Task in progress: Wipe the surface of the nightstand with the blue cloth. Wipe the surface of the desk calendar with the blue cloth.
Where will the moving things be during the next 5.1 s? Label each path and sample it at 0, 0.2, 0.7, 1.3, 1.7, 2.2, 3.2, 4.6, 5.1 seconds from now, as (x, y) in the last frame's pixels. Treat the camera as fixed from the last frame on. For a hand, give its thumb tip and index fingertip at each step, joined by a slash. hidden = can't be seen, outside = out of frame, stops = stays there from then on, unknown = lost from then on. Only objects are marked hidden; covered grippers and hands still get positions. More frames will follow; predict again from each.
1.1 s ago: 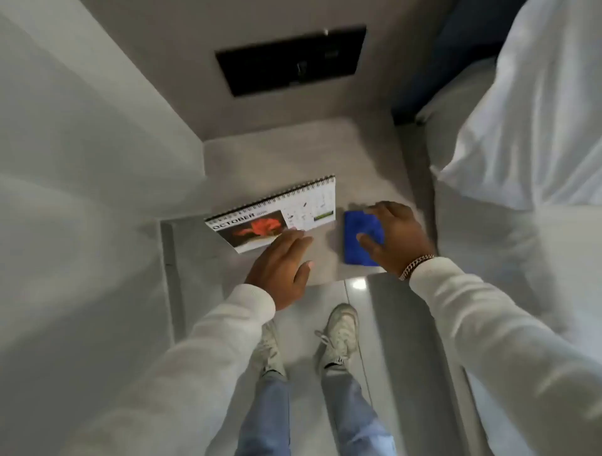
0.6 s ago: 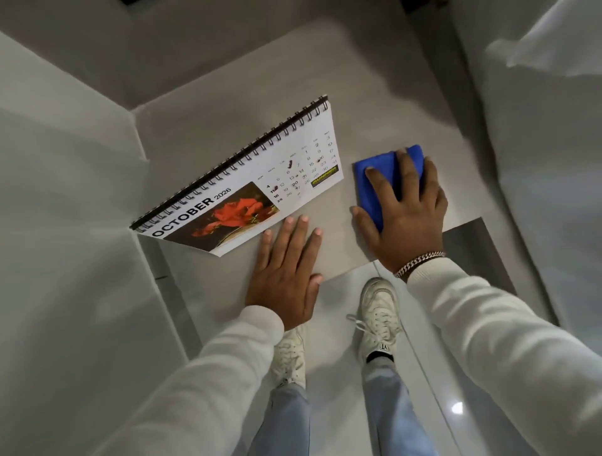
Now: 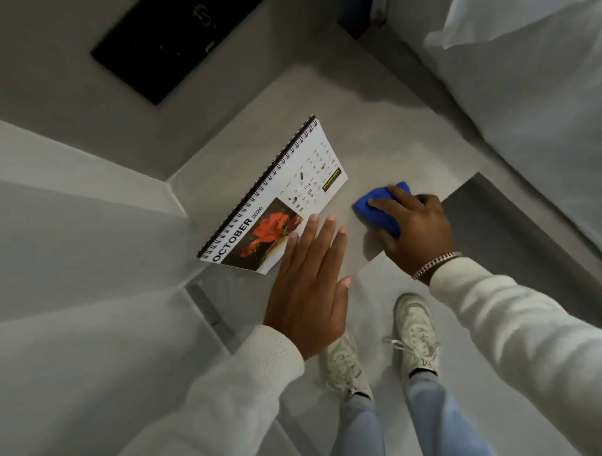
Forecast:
folded blue cloth: (384, 209) (375, 233) (355, 198) (304, 229) (313, 210) (325, 194) (307, 206) (322, 173) (303, 218)
left hand: (346, 278)/(342, 232) (300, 240)/(290, 181) (295, 214)/(283, 144) (299, 217)/(286, 142) (299, 219)/(288, 145) (300, 223)/(286, 146) (299, 222)/(287, 147) (299, 225)/(290, 147) (296, 227)/(288, 149)
right hand: (379, 229)/(373, 200) (372, 235)/(372, 203) (347, 193)/(366, 165) (296, 231)/(316, 204) (302, 217)/(326, 190) (317, 199)/(340, 173) (296, 215)/(318, 184) (303, 191)/(334, 151) (297, 231)/(322, 193)

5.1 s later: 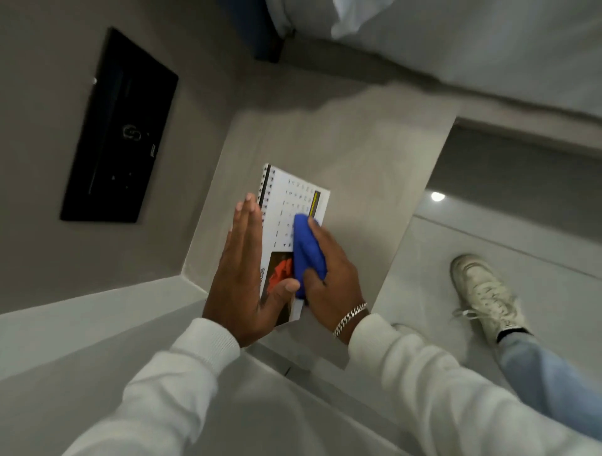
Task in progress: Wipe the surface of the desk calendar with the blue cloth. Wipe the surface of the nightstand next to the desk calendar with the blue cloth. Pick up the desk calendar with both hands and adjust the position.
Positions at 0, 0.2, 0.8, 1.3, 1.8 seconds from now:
folded blue cloth: (307, 254) (330, 272) (365, 154) (361, 153) (362, 165)
spiral-bound desk calendar: (285, 246) (285, 246) (285, 246) (285, 246) (263, 247)
left hand: (298, 276)/(256, 206) (293, 270)/(256, 206) (294, 243)/(246, 204) (219, 316)/(171, 327) (166, 351)/(218, 306)
right hand: (307, 268)/(312, 221) (342, 281)/(317, 236) (366, 200)/(344, 153) (329, 180)/(320, 138) (305, 186)/(262, 160)

